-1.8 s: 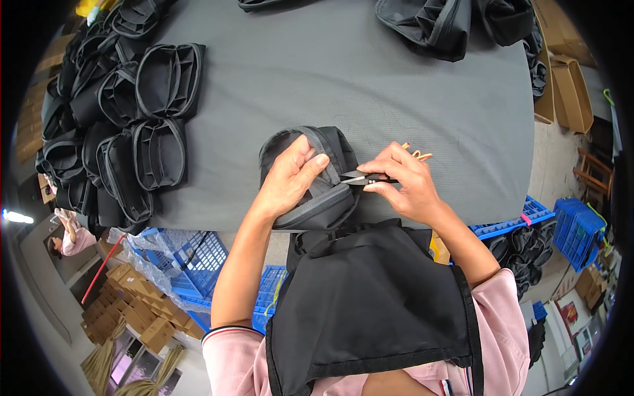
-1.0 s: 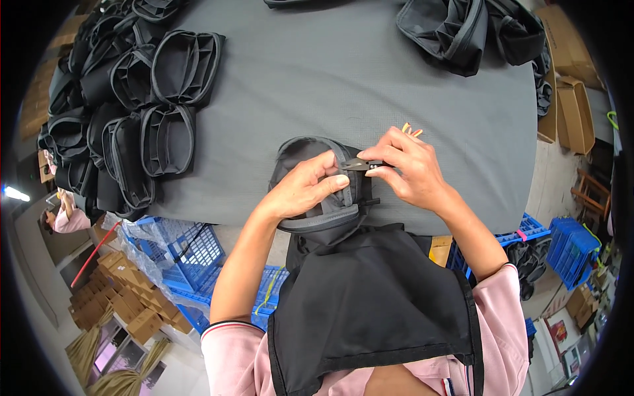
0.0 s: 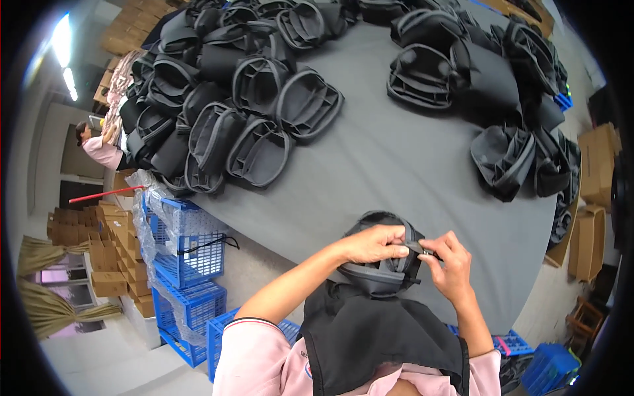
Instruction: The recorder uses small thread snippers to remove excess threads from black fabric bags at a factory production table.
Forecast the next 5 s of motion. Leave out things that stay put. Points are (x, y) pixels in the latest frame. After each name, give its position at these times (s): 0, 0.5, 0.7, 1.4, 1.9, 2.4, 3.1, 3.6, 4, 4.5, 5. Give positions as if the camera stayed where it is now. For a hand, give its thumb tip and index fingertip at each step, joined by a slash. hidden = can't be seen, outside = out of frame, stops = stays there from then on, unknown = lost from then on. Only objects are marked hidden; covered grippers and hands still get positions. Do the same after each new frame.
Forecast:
black thread snippers with orange loop: (424, 250) (453, 239) (454, 238) (507, 190) (480, 228) (428, 228) (384, 217) (416, 229) (414, 225) (409, 220) (421, 242)
black fabric bag with gray zipper: (381, 253) (338, 136) (250, 21) (311, 51) (311, 51) (311, 51) (311, 51) (311, 51) hidden hidden hidden
black fabric bag with gray zipper: (487, 81) (487, 81) (487, 81) (494, 76) (407, 202) (377, 217) (335, 230) (357, 213) stops
left hand: (408, 253)/(403, 251) (316, 123)/(306, 126) (227, 31)/(210, 31) (473, 66)/(455, 62) (369, 228)/(373, 225) (356, 250)/(359, 244) (362, 223)/(355, 222) (381, 261)/(371, 233) (385, 225)/(370, 234) (387, 241)/(361, 240) (382, 235)/(370, 231)
right hand: (425, 256)/(427, 245) (444, 249)/(453, 232) (442, 232)/(450, 222) (496, 176)/(486, 180) (466, 220)/(463, 221) (406, 237)/(416, 221) (374, 220)/(367, 220) (398, 232)/(399, 229) (393, 233)/(395, 227) (393, 227)/(392, 228) (409, 242)/(416, 230)

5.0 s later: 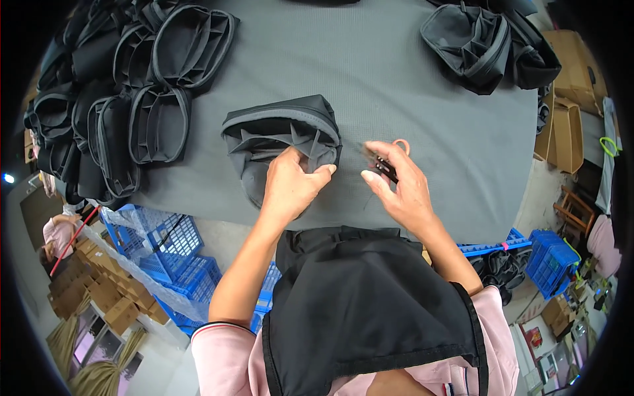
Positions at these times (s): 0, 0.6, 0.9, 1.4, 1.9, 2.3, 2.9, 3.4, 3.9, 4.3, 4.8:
black thread snippers with orange loop: (382, 165) (361, 164) (354, 166) (351, 167) (351, 166) (366, 182) (346, 183) (375, 177) (341, 173) (372, 166) (353, 186)
black fabric bag with gray zipper: (282, 148) (286, 154) (286, 154) (285, 155) (284, 154) (286, 149) (291, 152) (297, 148) (290, 164) (293, 159) (295, 159)
left hand: (329, 167)/(312, 165) (333, 178)/(312, 176) (333, 179)/(312, 177) (332, 179)/(312, 177) (332, 170)/(319, 168) (327, 151)/(317, 164) (341, 155)/(324, 164) (338, 193)/(324, 157) (321, 195)/(307, 184) (336, 197)/(337, 184) (342, 197)/(336, 184)
right hand: (367, 170)/(372, 151) (361, 169)/(356, 156) (363, 168)/(355, 156) (363, 168)/(356, 159) (362, 171)/(358, 158) (359, 188)/(362, 174) (351, 190)/(356, 177) (355, 184)/(357, 164) (337, 182)/(334, 173) (357, 177)/(363, 157) (366, 193)/(364, 180)

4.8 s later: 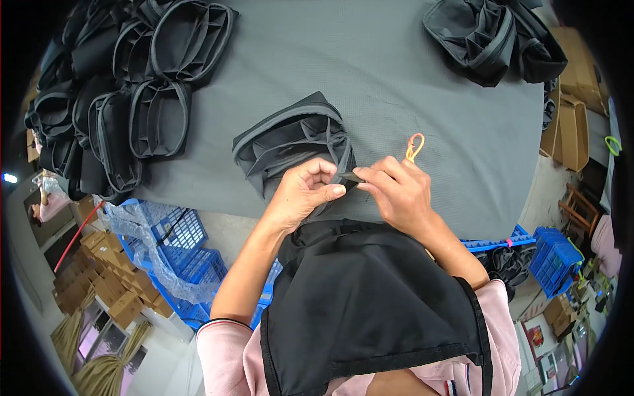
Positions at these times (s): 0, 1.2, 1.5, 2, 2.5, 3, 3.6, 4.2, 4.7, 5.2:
black thread snippers with orange loop: (354, 178) (367, 176) (364, 178) (366, 174) (387, 155) (380, 136) (373, 168) (379, 167) (377, 166) (382, 164)
black fabric bag with gray zipper: (294, 150) (304, 172) (306, 172) (312, 171) (315, 155) (314, 169) stops
left hand: (342, 189)/(337, 176) (326, 195)/(311, 210) (325, 193)/(303, 207) (325, 191)/(316, 208) (324, 137)/(328, 140) (351, 144)/(343, 150) (349, 144)/(342, 151) (348, 143)/(341, 147) stops
right hand: (368, 185)/(365, 172) (365, 184)/(362, 167) (368, 183)/(363, 169) (369, 181)/(367, 166) (361, 154)/(377, 147) (365, 141)/(372, 131) (378, 175)/(376, 161) (380, 174)/(381, 160) (377, 170)/(379, 159) (383, 171)/(381, 156)

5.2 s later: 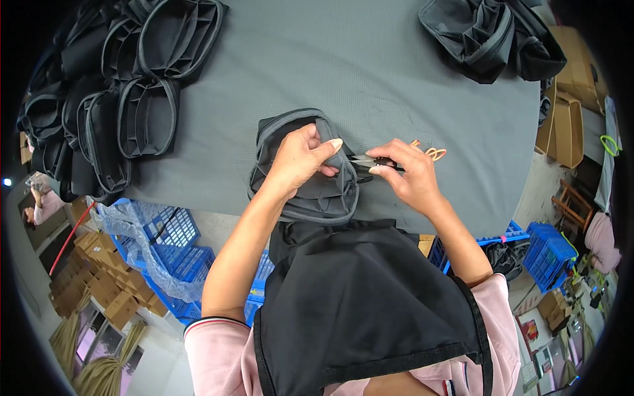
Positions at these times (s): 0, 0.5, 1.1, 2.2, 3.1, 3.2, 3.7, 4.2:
black thread snippers with orange loop: (374, 161) (364, 162) (369, 143) (371, 152) (372, 159) (393, 145) (344, 131) (398, 151)
black fabric bag with gray zipper: (304, 166) (303, 167) (303, 154) (301, 148) (302, 149) (301, 149) (304, 152) (306, 153)
left hand: (339, 141)/(336, 144) (339, 141)/(335, 146) (350, 172)/(321, 152) (338, 141)/(327, 144) (341, 142)/(329, 142) (339, 142)/(328, 142) (348, 156)/(339, 145) (355, 156)/(337, 140)
right hand: (376, 169)/(374, 154) (369, 169)/(367, 157) (354, 154)/(359, 149) (377, 161)/(374, 146) (379, 164)/(374, 150) (376, 152)/(381, 137) (345, 132)/(353, 126) (384, 151)/(396, 134)

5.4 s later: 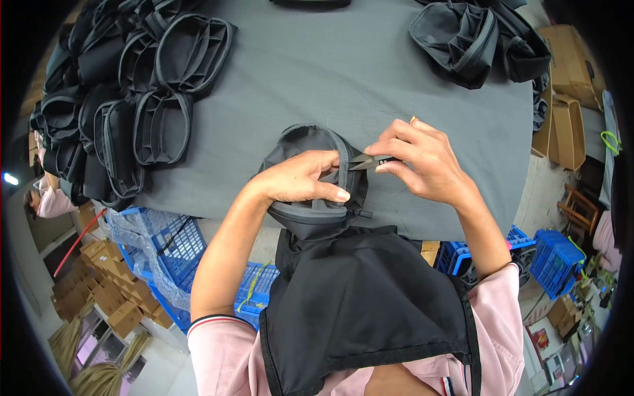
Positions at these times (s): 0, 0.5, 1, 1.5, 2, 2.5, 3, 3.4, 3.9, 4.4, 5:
black thread snippers with orange loop: (372, 161) (362, 170) (370, 170) (361, 174) (383, 187) (367, 192) (379, 201) (412, 173) outside (354, 52) (374, 156)
black fabric bag with gray zipper: (313, 182) (312, 185) (311, 185) (312, 185) (321, 182) (321, 186) (329, 183) (194, 111) (75, 43) (75, 43) hidden
black fabric bag with gray zipper: hidden hidden hidden hidden hidden hidden outside outside outside (298, 10) (306, 143)
left hand: (349, 199)/(334, 180) (346, 210)/(332, 189) (345, 211)/(334, 191) (347, 215)/(332, 193) (345, 166)/(346, 155) (349, 167)/(349, 158) (347, 168)/(354, 158) (167, 93)/(168, 101) (223, 38)/(212, 9) outside/(300, 6) (334, 194)/(329, 150)
right hand: (382, 167)/(375, 154) (377, 171)/(371, 161) (382, 172)/(374, 160) (380, 170)/(372, 164) (382, 195)/(382, 178) (373, 199)/(372, 184) (384, 204)/(383, 193) (397, 185)/(403, 162) outside (339, 48)/(342, 42) (357, 157)/(361, 160)

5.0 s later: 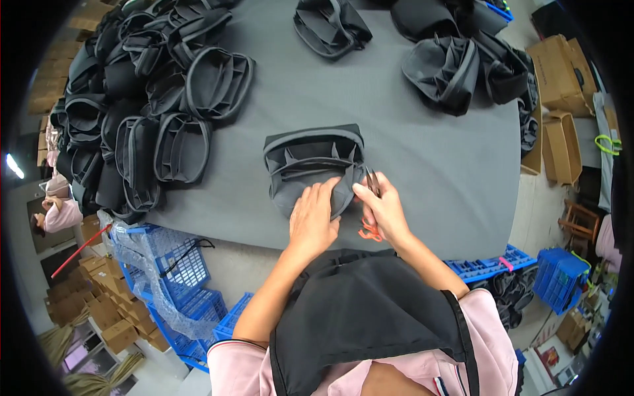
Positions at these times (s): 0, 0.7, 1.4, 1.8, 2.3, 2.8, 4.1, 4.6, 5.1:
black thread snippers with orange loop: (372, 183) (376, 203) (367, 205) (366, 201) (358, 197) (376, 191) (367, 196) (367, 198) (358, 193)
black fabric bag with gray zipper: (314, 170) (307, 183) (305, 185) (308, 184) (306, 185) (305, 181) (305, 179) (304, 179) (306, 174)
left hand: (337, 219)/(333, 179) (343, 192)/(333, 198) (341, 195)/(330, 203) (342, 195)/(330, 203) (337, 196)/(325, 203) (340, 189)/(331, 197) (342, 185)/(331, 195) stops
right hand: (358, 185)/(361, 188) (370, 210)/(375, 196) (370, 211)/(368, 196) (362, 206)/(363, 194) (355, 202)/(353, 192) (362, 200)/(364, 196) (367, 203)/(366, 188) (366, 204)/(364, 189) (358, 199)/(355, 196)

